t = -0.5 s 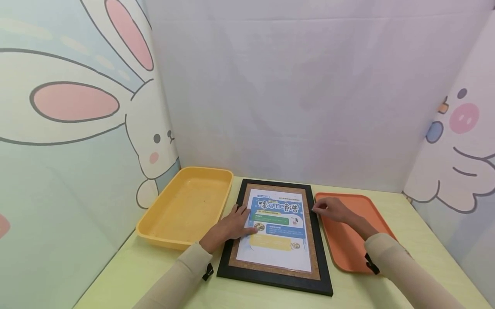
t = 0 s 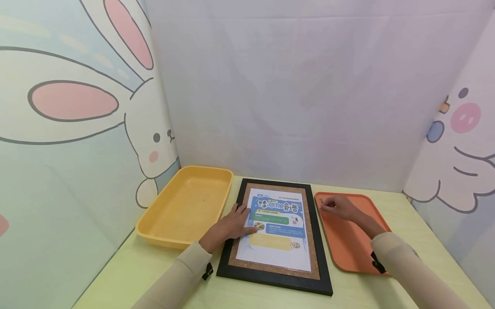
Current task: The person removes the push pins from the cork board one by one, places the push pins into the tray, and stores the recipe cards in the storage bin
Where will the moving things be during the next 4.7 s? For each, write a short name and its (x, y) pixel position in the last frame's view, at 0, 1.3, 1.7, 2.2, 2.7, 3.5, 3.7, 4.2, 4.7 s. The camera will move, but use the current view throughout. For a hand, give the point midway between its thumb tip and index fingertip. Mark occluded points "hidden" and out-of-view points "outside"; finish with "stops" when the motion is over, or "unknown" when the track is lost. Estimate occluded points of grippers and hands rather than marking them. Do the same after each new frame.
right hand: (323, 212) (329, 210) (328, 208) (327, 208) (327, 208) (310, 216) (305, 222) stops

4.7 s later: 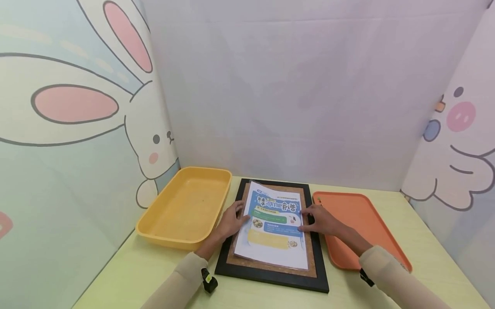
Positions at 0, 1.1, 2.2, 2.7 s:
stack of colorful recipe cards: (273, 225) (258, 202) (187, 200) (186, 206)
left hand: (246, 211) (229, 188) (159, 183) (158, 191)
right hand: (301, 224) (308, 205) (305, 206) (305, 210)

